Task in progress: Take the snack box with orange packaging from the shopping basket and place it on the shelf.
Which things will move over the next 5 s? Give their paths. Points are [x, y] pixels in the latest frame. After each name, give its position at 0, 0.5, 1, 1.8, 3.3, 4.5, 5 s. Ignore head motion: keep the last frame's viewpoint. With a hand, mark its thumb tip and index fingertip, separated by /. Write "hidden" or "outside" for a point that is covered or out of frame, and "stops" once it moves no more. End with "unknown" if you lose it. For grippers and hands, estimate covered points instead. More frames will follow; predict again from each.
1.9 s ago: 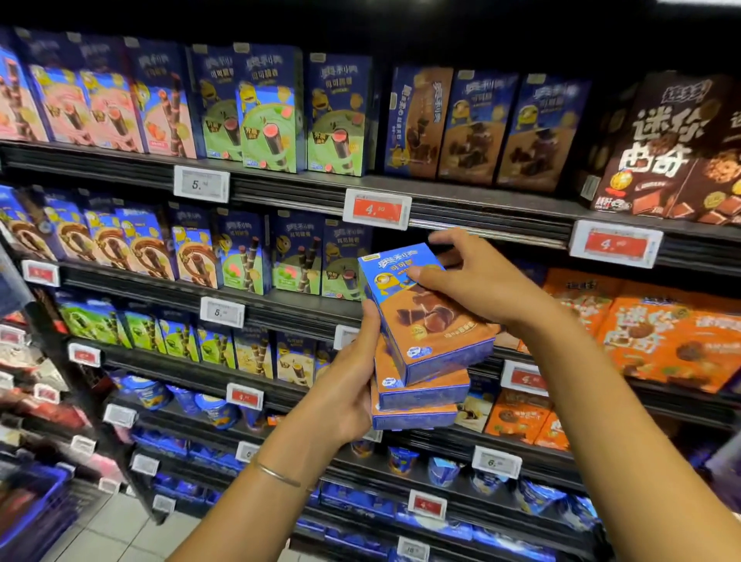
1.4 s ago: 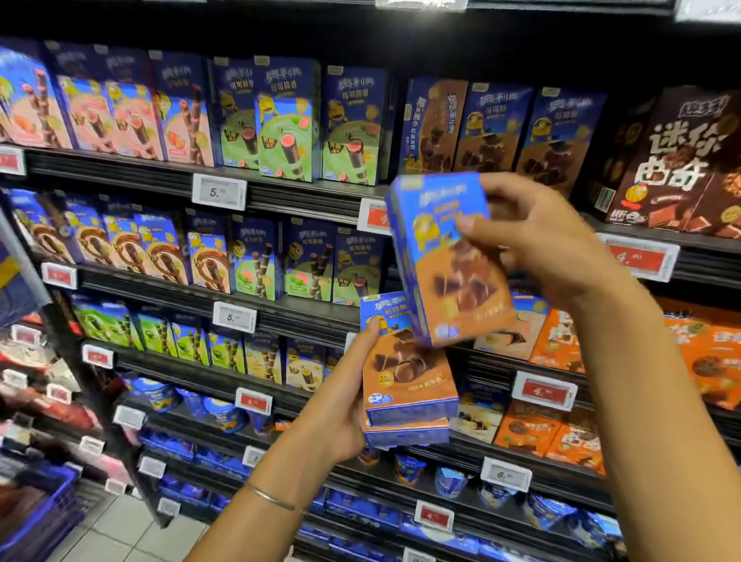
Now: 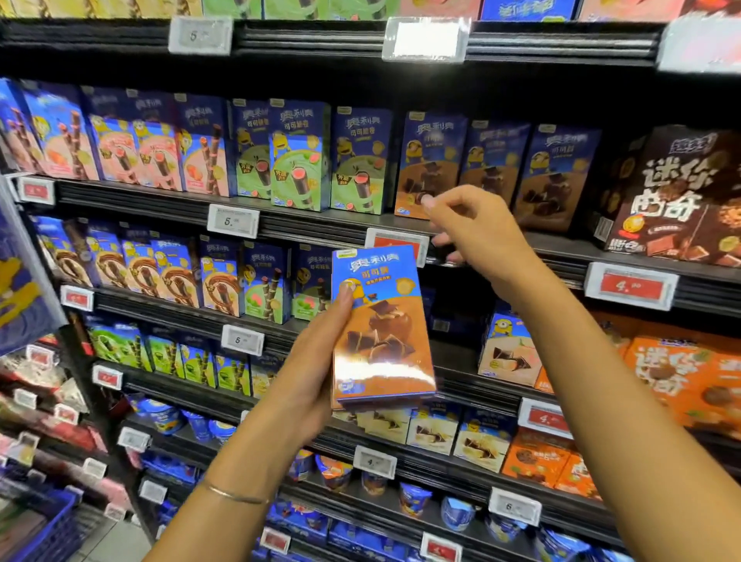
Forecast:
blue and orange snack box: [382, 324] [498, 192] [512, 173] [499, 170] [499, 170] hidden hidden
blue and orange snack box: [376, 406] [414, 229] [405, 192] [441, 186] [553, 179] hidden hidden
left hand: [361, 293]/[384, 304] [406, 193]/[403, 219] [397, 152]/[387, 176] [431, 149]/[446, 171] [465, 175]/[466, 143] [370, 401]/[374, 387] outside
right hand: [424, 194]/[428, 208] [520, 164]/[522, 156] [533, 162]/[550, 156] [518, 143]/[514, 157] [588, 174]/[586, 115] [513, 430]/[506, 420] outside

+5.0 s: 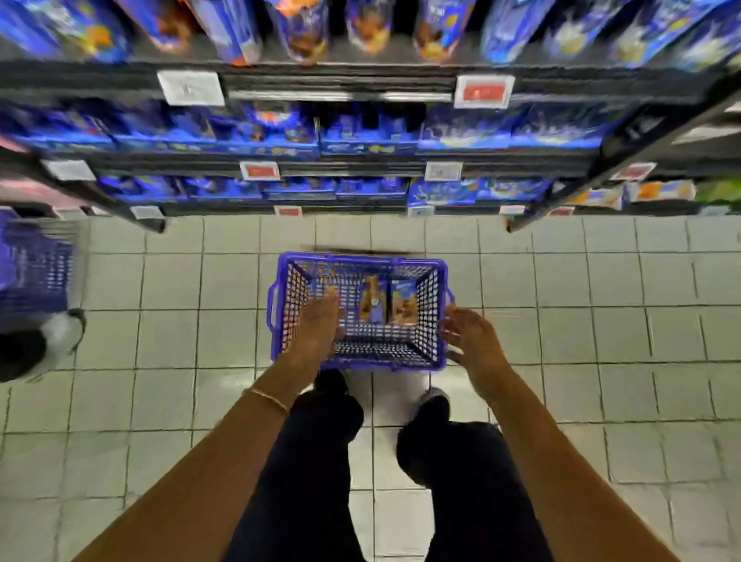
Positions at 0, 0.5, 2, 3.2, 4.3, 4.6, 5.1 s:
blue and orange snack box: hidden hidden hidden [398, 330] [577, 306] hidden hidden
blue and orange snack box: [372, 299] [372, 294] [378, 305] [367, 302] [378, 199] hidden hidden
blue and orange snack box: hidden hidden [366, 300] [367, 333] [462, 376] [531, 397] hidden
blue and orange snack box: hidden hidden hidden [367, 337] [464, 401] [535, 448] hidden
left hand: [334, 295]/[346, 307] [380, 307]/[371, 309] [384, 309]/[369, 307] [372, 312]/[372, 308] [376, 154]/[490, 217] unknown
right hand: [450, 313]/[443, 317] [400, 310]/[399, 317] [392, 309]/[408, 304] [396, 310]/[394, 307] unknown

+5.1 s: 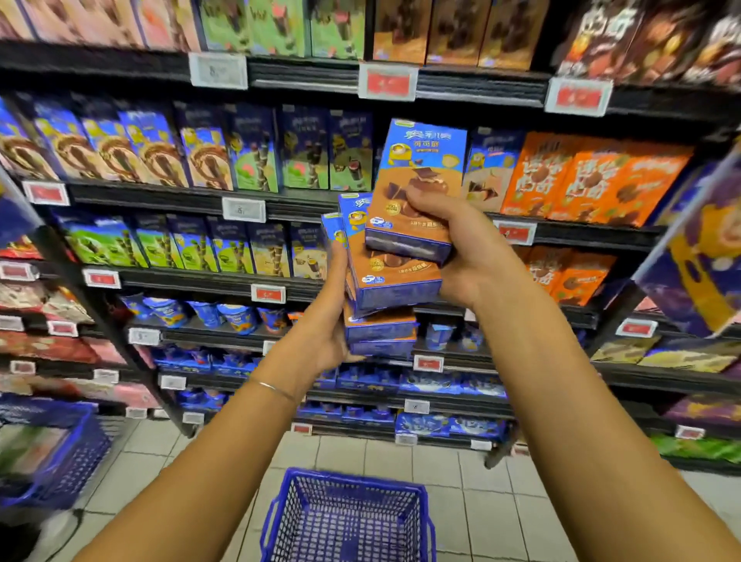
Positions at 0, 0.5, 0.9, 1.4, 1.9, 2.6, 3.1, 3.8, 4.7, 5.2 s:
blue and orange snack box: [417, 189] [422, 46] [435, 5] outside outside outside outside stops
blue and orange snack box: [388, 269] [394, 156] [386, 115] [379, 103] [382, 103] [383, 105] [366, 108] [474, 6] outside outside
blue and orange snack box: [336, 238] [341, 133] [398, 157] [395, 146] [393, 146] [391, 149] [363, 153] [380, 106] [397, 97] [398, 102]
blue and orange snack box: [381, 327] [396, 224] [400, 191] [391, 180] [391, 182] [390, 184] [379, 186] [391, 176] [404, 171] [405, 176]
blue and orange snack box: [382, 346] [399, 247] [410, 213] [401, 204] [399, 205] [398, 207] [385, 205] [402, 199] [411, 194] [412, 197]
left hand: [340, 241]/[397, 271] [342, 135]/[412, 182] [335, 109]/[413, 159] [333, 94]/[400, 152] [333, 93]/[398, 156] [333, 97]/[398, 160] [326, 98]/[385, 140] [349, 98]/[393, 132] [361, 90]/[401, 123] [367, 96]/[401, 129]
right hand: [404, 193]/[393, 202] [403, 63]/[399, 70] [426, 5]/[422, 8] outside [431, 10]/[451, 7] [412, 14]/[448, 7] [374, 78]/[381, 112] [497, 9]/[483, 8] [486, 11]/[505, 3] [480, 12]/[502, 1]

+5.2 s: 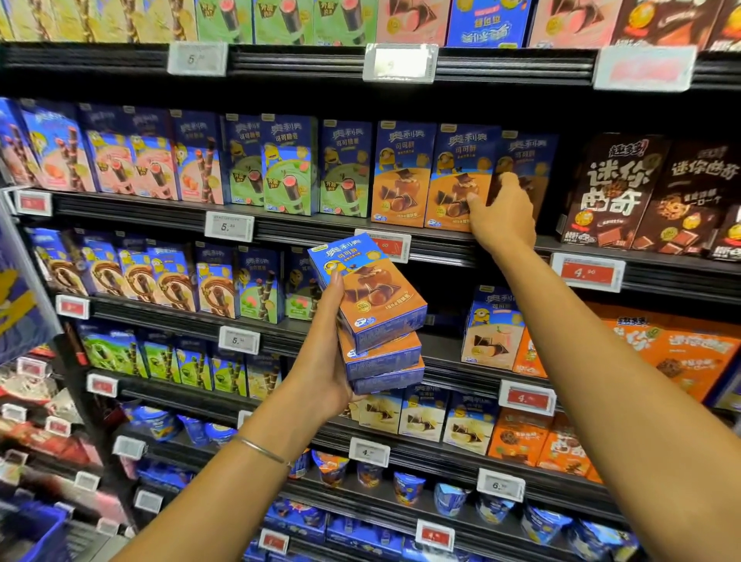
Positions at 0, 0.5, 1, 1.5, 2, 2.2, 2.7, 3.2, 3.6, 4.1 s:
blue and orange snack box: [369, 290] [379, 300] [512, 217] [536, 184] [525, 182] [523, 182] [558, 151] stops
blue and orange snack box: [382, 353] [387, 365] [386, 312] [411, 306] [413, 310] [415, 310] [421, 308] [436, 268] [492, 214] [516, 186]
blue and orange snack box: [388, 378] [388, 384] [404, 373] [427, 368] [429, 373] [430, 375] [436, 374] [425, 281] [417, 212] [417, 170]
left hand: [343, 276]/[385, 299] [345, 290]/[380, 302] [376, 296]/[381, 302] [408, 291]/[405, 302] [408, 294]/[407, 302] [410, 296]/[409, 301] [417, 295]/[409, 293] [431, 258]/[403, 239] [412, 213]/[394, 183] [395, 169]/[386, 164]
right hand: [474, 192]/[497, 181] [381, 285]/[389, 293] [517, 219]/[520, 210] [547, 184]/[556, 183] [537, 193]/[556, 189] [537, 207]/[550, 198] [510, 219]/[513, 205] [444, 264]/[454, 237] [504, 211]/[520, 189] [528, 185]/[555, 164]

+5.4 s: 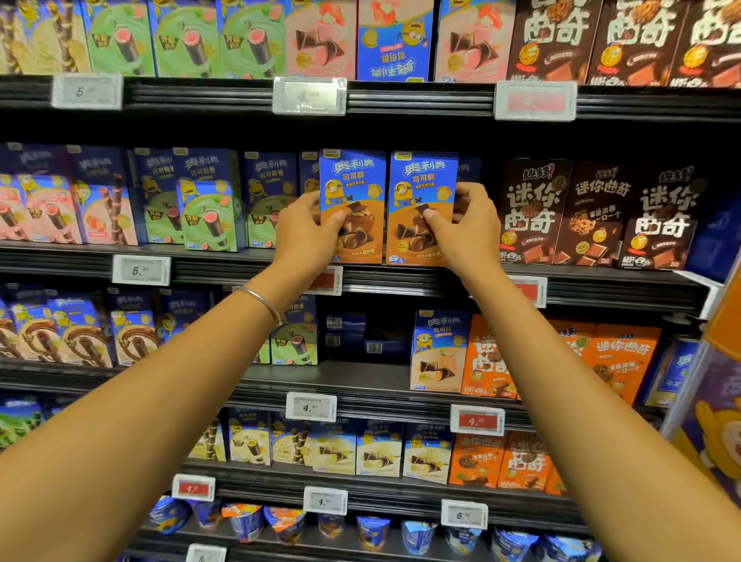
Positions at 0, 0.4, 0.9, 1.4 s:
left hand: [341, 206]/[332, 197] [349, 215]/[317, 196] [355, 211]/[328, 199] [352, 214]/[291, 187]
right hand: [426, 208]/[451, 188] [420, 219]/[464, 200] [421, 218]/[451, 213] [418, 218]/[485, 201]

